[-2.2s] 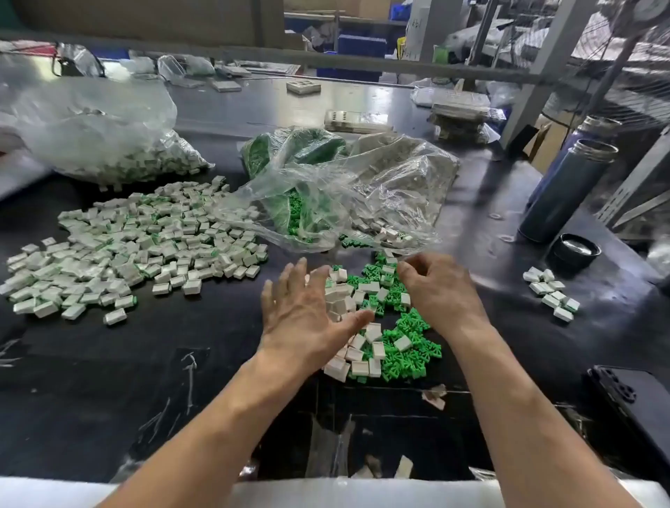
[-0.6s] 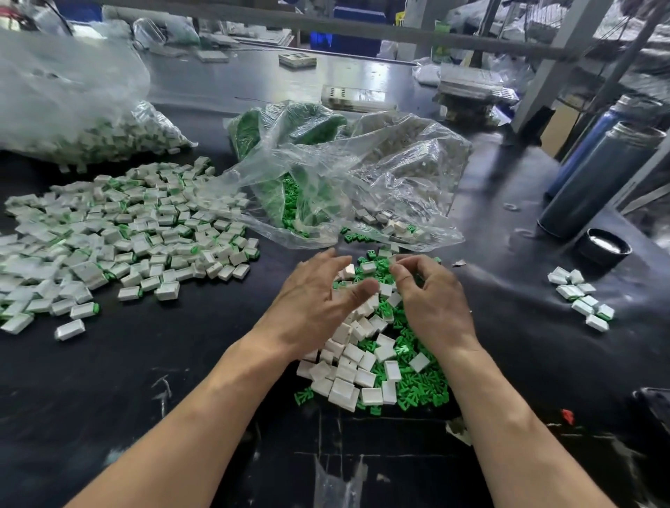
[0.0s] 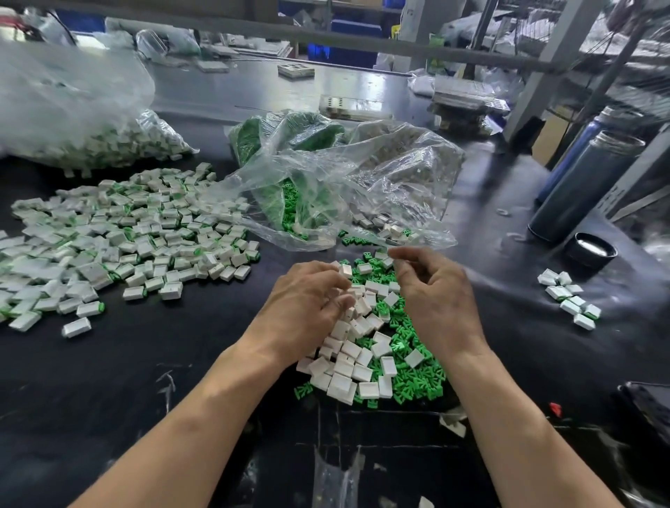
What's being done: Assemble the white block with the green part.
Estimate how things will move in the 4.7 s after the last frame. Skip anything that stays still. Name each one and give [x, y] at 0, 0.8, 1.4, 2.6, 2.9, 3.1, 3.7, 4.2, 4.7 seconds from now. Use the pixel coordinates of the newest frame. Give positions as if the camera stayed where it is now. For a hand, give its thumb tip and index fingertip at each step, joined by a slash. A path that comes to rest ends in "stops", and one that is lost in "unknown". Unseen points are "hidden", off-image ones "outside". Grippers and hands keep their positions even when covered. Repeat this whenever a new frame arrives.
white block: [344, 292] [345, 266] [339, 262] [348, 268] [351, 268] [348, 268] [350, 272] [357, 264] [370, 266]
small green plastic clip: hidden [373, 265] [367, 259] [358, 268] [361, 265] [357, 267] [358, 269] [365, 263] [379, 261]
left hand: [354, 295]/[354, 284] [351, 266]/[352, 258] [350, 268]/[354, 257] [349, 279]/[357, 269] [352, 277]/[355, 270] [351, 277]/[354, 268] [347, 278]/[356, 268] [359, 269]/[364, 266] [380, 271]/[379, 267]
right hand: [398, 258]/[387, 248] [374, 263]/[373, 252] [369, 262]/[369, 253] [359, 269]/[356, 258] [362, 268]/[360, 264] [360, 270]/[357, 267] [360, 275]/[356, 271] [375, 240]/[336, 282] [383, 246]/[349, 272]

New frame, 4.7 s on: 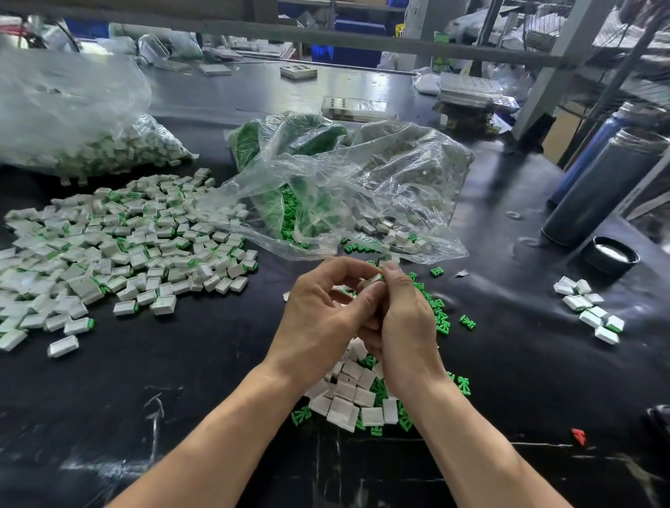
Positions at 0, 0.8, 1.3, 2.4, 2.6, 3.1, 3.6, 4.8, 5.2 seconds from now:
white block: [373, 280] [374, 281] [362, 272] [345, 277] [346, 278] hidden hidden hidden hidden
small green plastic clip: [382, 274] [383, 274] [371, 268] [352, 277] [352, 278] hidden hidden hidden hidden
white block: hidden hidden hidden hidden hidden hidden hidden [329, 272] [342, 274]
left hand: [383, 286]/[382, 281] [385, 285]/[383, 277] [371, 277]/[369, 270] [344, 284]/[352, 272] [345, 286]/[353, 273] [277, 269]/[280, 268] [268, 263]/[269, 256] [339, 280]/[335, 271] [349, 280]/[350, 272]
right hand: [386, 258]/[349, 288] [391, 263]/[349, 272] [393, 251]/[356, 289] [352, 284]/[357, 275] [353, 285]/[356, 280] [405, 274]/[402, 280] [406, 300]/[412, 303] [395, 312]/[402, 312] [396, 283]/[402, 284]

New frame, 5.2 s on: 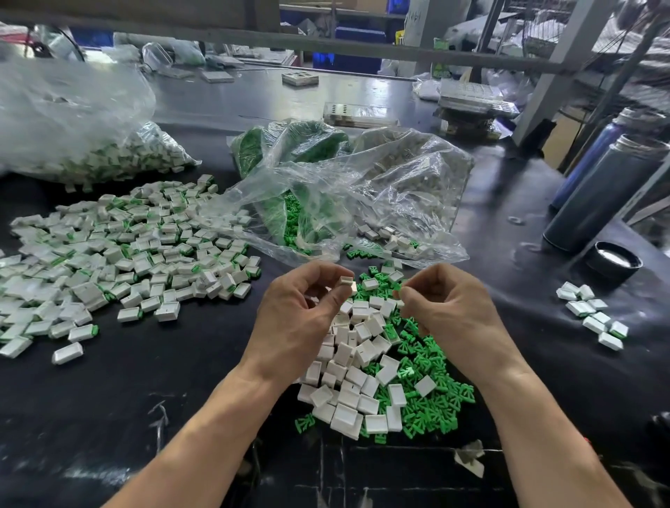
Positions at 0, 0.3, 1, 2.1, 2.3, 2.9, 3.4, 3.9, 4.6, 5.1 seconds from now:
white block: [345, 281] [362, 287] [361, 290] [358, 291] [357, 295] [350, 295] [352, 295] [354, 296] [356, 282] [349, 282]
small green plastic clip: [399, 292] [375, 284] [371, 284] [366, 289] [364, 295] [359, 294] [360, 295] [362, 295] [365, 280] [359, 282]
left hand: [352, 286]/[354, 278] [365, 296]/[371, 283] [365, 298]/[369, 282] [361, 301]/[367, 285] [361, 302]/[363, 288] [351, 299]/[355, 292] [348, 306]/[357, 298] [354, 302]/[360, 298] [355, 284]/[366, 283] [354, 290]/[355, 284]
right hand: [399, 290]/[405, 291] [377, 292]/[374, 275] [380, 283]/[379, 280] [368, 293]/[368, 290] [367, 298]/[368, 301] [361, 298]/[361, 301] [361, 298]/[362, 305] [366, 297]/[363, 303] [372, 284]/[370, 273] [362, 288]/[364, 282]

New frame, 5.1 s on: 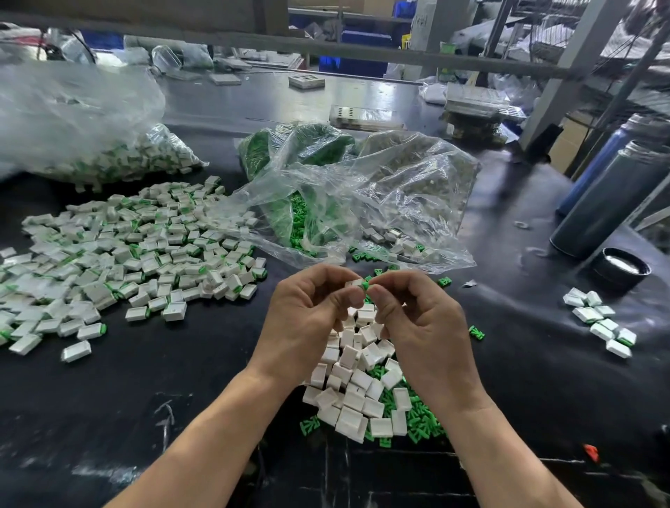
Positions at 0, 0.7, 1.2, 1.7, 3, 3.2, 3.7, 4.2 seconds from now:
white block: [355, 285] [357, 284] [360, 292] [361, 292] [375, 289] [382, 293] stops
small green plastic clip: [365, 285] [367, 286] [368, 294] [369, 294] [386, 287] [391, 292] [383, 291] [390, 292]
left hand: [360, 293]/[361, 287] [361, 295]/[364, 287] [357, 299]/[366, 294] [360, 301]/[368, 296] [375, 295]/[377, 293] [387, 298]/[387, 295] stops
right hand: [368, 291]/[370, 285] [369, 293]/[372, 286] [374, 299]/[370, 294] [376, 300]/[370, 294] [401, 259]/[351, 307] [401, 265]/[353, 302] [390, 269]/[349, 304] [396, 270]/[374, 323]

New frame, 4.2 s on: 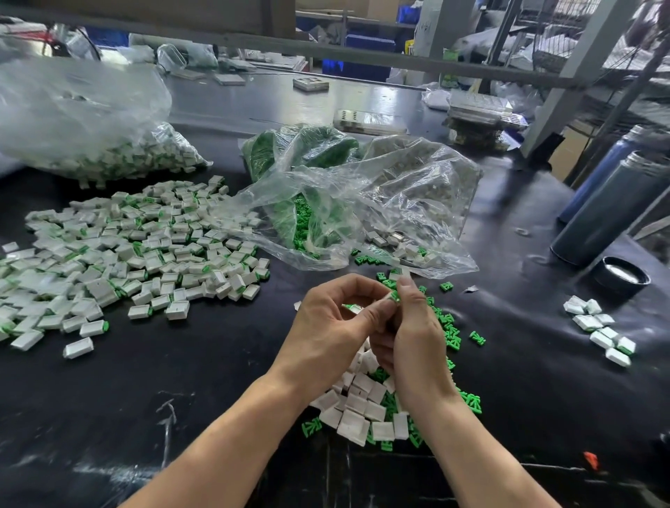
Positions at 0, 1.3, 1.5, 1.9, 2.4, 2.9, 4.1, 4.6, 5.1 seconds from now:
white block: [387, 297] [389, 291] [370, 284] [363, 295] [365, 298] [359, 294] [366, 301] hidden hidden
small green plastic clip: [395, 295] [395, 289] [376, 284] [367, 293] [369, 295] [364, 293] hidden hidden hidden
left hand: [391, 303]/[392, 302] [394, 297]/[392, 293] [376, 290]/[374, 283] [360, 300]/[365, 292] [357, 303]/[365, 295] [353, 298]/[364, 287] [365, 309]/[370, 297] [257, 263]/[253, 250] [330, 309]/[330, 301]
right hand: [401, 274]/[379, 326] [406, 273]/[366, 309] [394, 274]/[384, 292] [368, 298]/[368, 294] [373, 303]/[377, 305] [364, 300]/[368, 294] [371, 306]/[373, 303] [409, 292]/[406, 296] [395, 327]/[400, 328]

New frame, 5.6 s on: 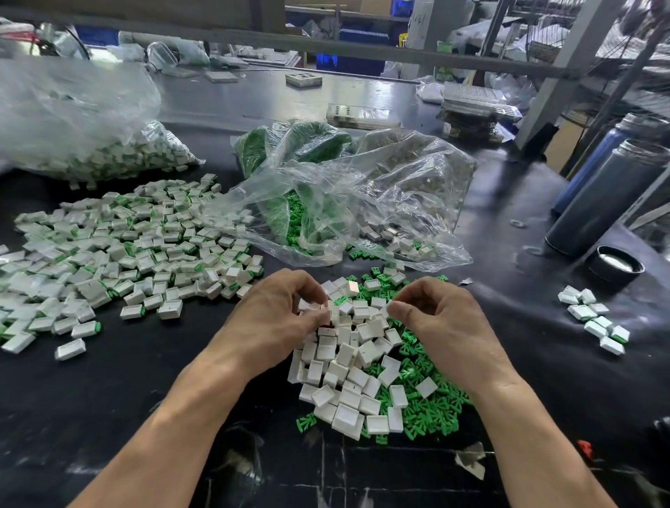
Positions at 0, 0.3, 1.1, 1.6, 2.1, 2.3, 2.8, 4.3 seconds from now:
white block: [320, 308] [348, 295] [354, 298] [355, 291] [354, 296] [352, 297] [358, 280] [379, 298]
small green plastic clip: [389, 305] [372, 288] [365, 293] [365, 290] [362, 296] [360, 297] [369, 280] [388, 296]
left hand: [332, 314]/[326, 301] [354, 305]/[348, 290] [363, 311]/[358, 292] [358, 299]/[358, 286] [351, 306]/[357, 299] [347, 308]/[356, 299] [361, 288]/[362, 279] [385, 305]/[385, 299]
right hand: [386, 302]/[393, 304] [376, 292]/[373, 287] [370, 294]/[369, 291] [371, 294]/[369, 294] [366, 301]/[365, 297] [364, 302]/[363, 299] [394, 267]/[358, 291] [396, 270]/[357, 317]

